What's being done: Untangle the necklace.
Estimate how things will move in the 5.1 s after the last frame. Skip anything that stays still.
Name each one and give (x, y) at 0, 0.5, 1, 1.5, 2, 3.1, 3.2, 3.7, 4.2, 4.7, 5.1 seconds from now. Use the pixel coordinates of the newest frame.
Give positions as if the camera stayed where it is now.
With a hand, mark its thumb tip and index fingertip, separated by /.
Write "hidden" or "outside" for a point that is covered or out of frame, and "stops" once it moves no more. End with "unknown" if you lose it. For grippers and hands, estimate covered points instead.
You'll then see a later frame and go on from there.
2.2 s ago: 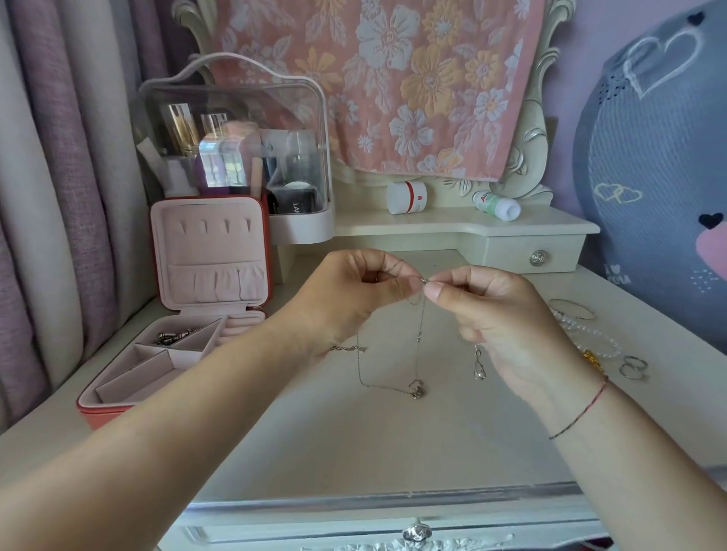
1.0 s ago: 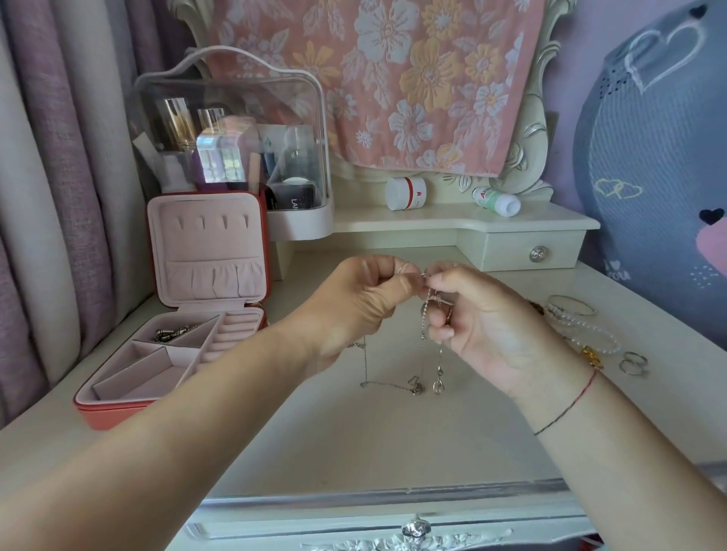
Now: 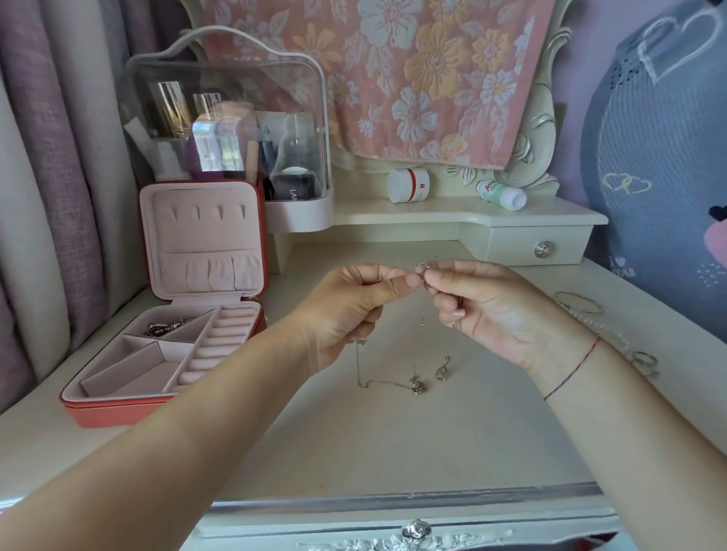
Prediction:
tangled silver necklace with pendants: (421, 323) (419, 322) (414, 333) (405, 333) (418, 336) (429, 330) (433, 330) (443, 328) (450, 322) (441, 361) (413, 337)
left hand: (425, 285)/(419, 287) (406, 282)/(398, 285) (403, 270)/(401, 274) (403, 269)/(403, 285) (405, 270)/(407, 281) (405, 276)/(411, 290) (409, 281)/(417, 294) (405, 286)/(422, 289) (416, 304)/(417, 303) (412, 296)/(400, 296) (417, 290)/(413, 299)
right hand: (426, 279)/(416, 274) (425, 272)/(427, 282) (440, 271)/(432, 285) (410, 296)/(408, 298) (428, 283)/(426, 290) (441, 276)/(440, 280) (444, 275)/(446, 279) (482, 259)/(485, 270) (500, 245)/(498, 255) (463, 259)/(475, 288) (409, 301)/(407, 297)

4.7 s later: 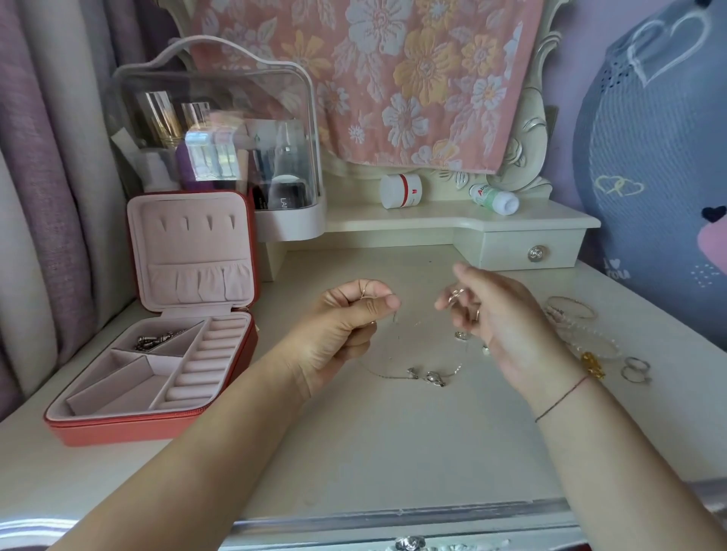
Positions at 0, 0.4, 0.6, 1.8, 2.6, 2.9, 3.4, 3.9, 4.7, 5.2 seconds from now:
tangled silver necklace with pendants: (432, 373) (403, 349) (403, 349) (398, 350) (405, 349) (406, 336) (403, 334) (427, 342) (389, 334) (390, 333)
left hand: (401, 307)/(389, 307) (406, 300)/(402, 310) (409, 304)/(406, 309) (412, 315)/(408, 317) (405, 311)/(396, 317) (397, 315)/(382, 316) (390, 289)/(403, 291) (387, 330)/(391, 329) (366, 275)/(378, 266) (386, 291)/(406, 272)
right hand: (453, 268)/(464, 298) (399, 311)/(397, 307) (402, 310)/(402, 306) (409, 320)/(408, 321) (410, 308)/(408, 315) (426, 298)/(427, 300) (469, 274)/(471, 282) (494, 266)/(497, 273) (437, 292)/(448, 289) (397, 318)/(394, 313)

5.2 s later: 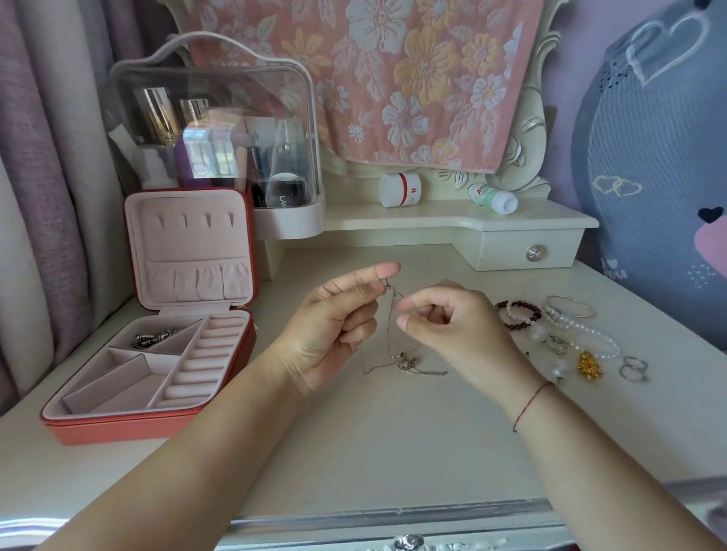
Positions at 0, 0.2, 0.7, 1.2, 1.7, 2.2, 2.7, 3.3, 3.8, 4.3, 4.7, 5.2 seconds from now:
tangled silver necklace with pendants: (390, 332) (399, 334) (414, 320) (415, 308) (406, 313) (398, 308) (397, 280) (412, 317) (399, 320) (411, 312) (392, 317) (408, 285)
left hand: (386, 289)/(406, 271) (388, 291)/(410, 272) (367, 293)/(387, 270) (362, 294)/(382, 272) (362, 290)/(383, 267) (358, 291)/(377, 267) (353, 287)/(370, 258) (367, 263)/(386, 224) (377, 261)/(405, 219) (368, 252)/(398, 210) (348, 269)/(382, 220) (344, 275)/(374, 227)
right hand: (397, 317)/(393, 312) (396, 316)/(396, 309) (459, 268)/(425, 260) (461, 256)/(442, 220) (456, 287)/(419, 284) (444, 274)/(411, 267) (454, 247)/(435, 276) (477, 299)/(478, 306) (441, 330)/(421, 340) (442, 314)/(441, 344) (493, 265)/(459, 279) (536, 244)/(532, 250)

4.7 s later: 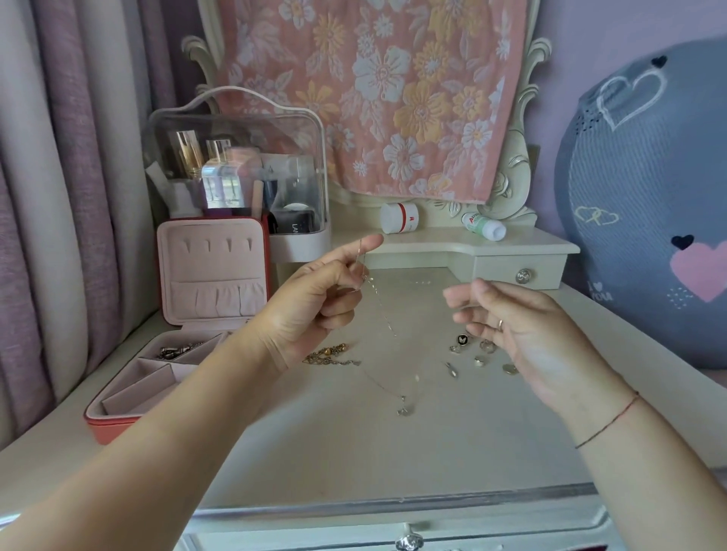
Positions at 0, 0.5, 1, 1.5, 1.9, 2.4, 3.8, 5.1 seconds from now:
tangled silver necklace with pendants: (393, 329) (407, 302) (399, 318) (399, 327) (409, 328) (423, 326) (415, 355) (403, 358)
left hand: (355, 288)/(385, 247) (351, 294)/(377, 252) (367, 296)/(386, 228) (401, 286)/(419, 205) (416, 269)/(422, 186) (406, 287)/(400, 212) (415, 311)/(416, 309) (405, 318)/(403, 327)
right hand: (478, 285)/(450, 297) (514, 268)/(510, 272) (472, 300)/(462, 291) (407, 328)/(407, 316) (401, 285)/(413, 283) (429, 280)/(421, 288) (413, 297)/(421, 316) (411, 318)/(408, 321)

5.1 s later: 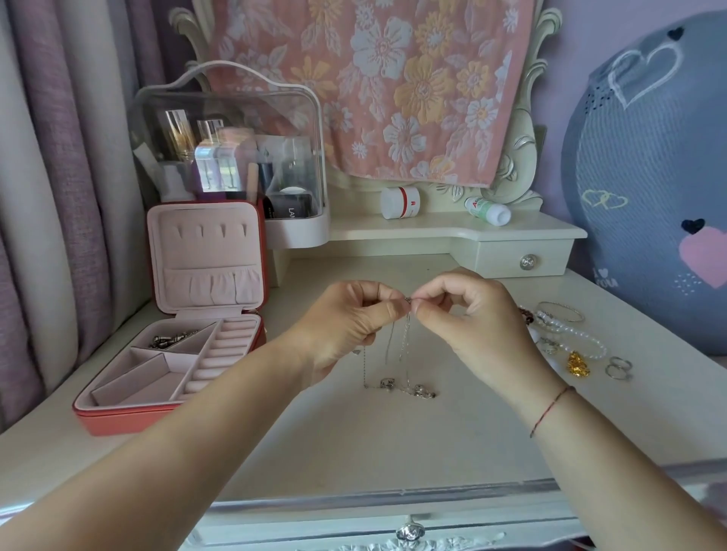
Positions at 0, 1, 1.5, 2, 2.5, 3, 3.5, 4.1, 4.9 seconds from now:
tangled silver necklace with pendants: (404, 347) (414, 351) (412, 360) (417, 382) (398, 374) (397, 333) (417, 342) (419, 350) (409, 353)
left hand: (407, 305)/(404, 314) (416, 310)/(416, 307) (415, 342)/(412, 331) (396, 385)/(395, 363) (380, 332)/(378, 335) (399, 249)/(402, 258) (408, 276)/(405, 281) (429, 305)/(422, 301) (421, 308)/(416, 310)
right hand: (413, 305)/(410, 307) (432, 291)/(429, 298) (438, 280)/(439, 283) (438, 300)/(438, 304) (418, 343)/(418, 352) (410, 344)/(401, 347) (410, 297)/(418, 303) (417, 291)/(417, 308) (408, 311)/(413, 309)

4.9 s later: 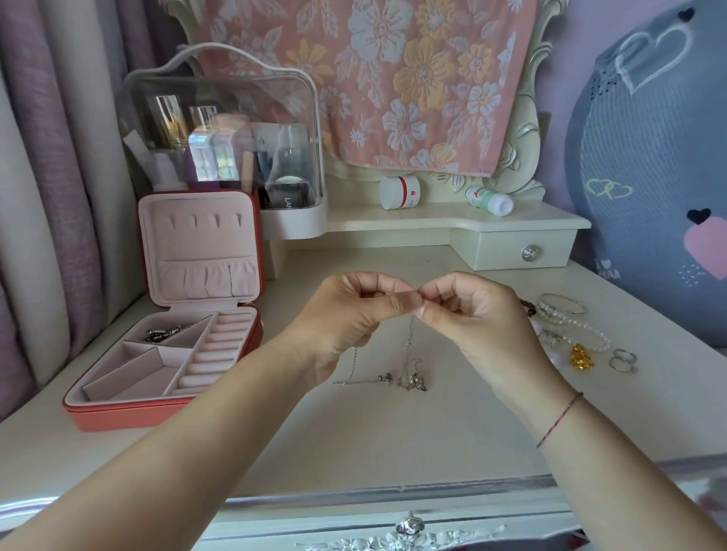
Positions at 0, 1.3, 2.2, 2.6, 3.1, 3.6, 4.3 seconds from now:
tangled silver necklace with pendants: (409, 347) (406, 345) (399, 349) (403, 347) (369, 325) (372, 326) (421, 332)
left hand: (421, 300)/(416, 302) (410, 282)/(417, 281) (418, 304)/(397, 327) (417, 292)/(410, 322) (374, 269)/(363, 304) (382, 316)/(403, 299) (354, 337)/(376, 318)
right hand: (408, 303)/(413, 301) (411, 286)/(410, 287) (428, 301)/(437, 306) (450, 286)/(460, 286) (460, 287)/(468, 290) (460, 279)/(450, 299) (514, 191)/(446, 277)

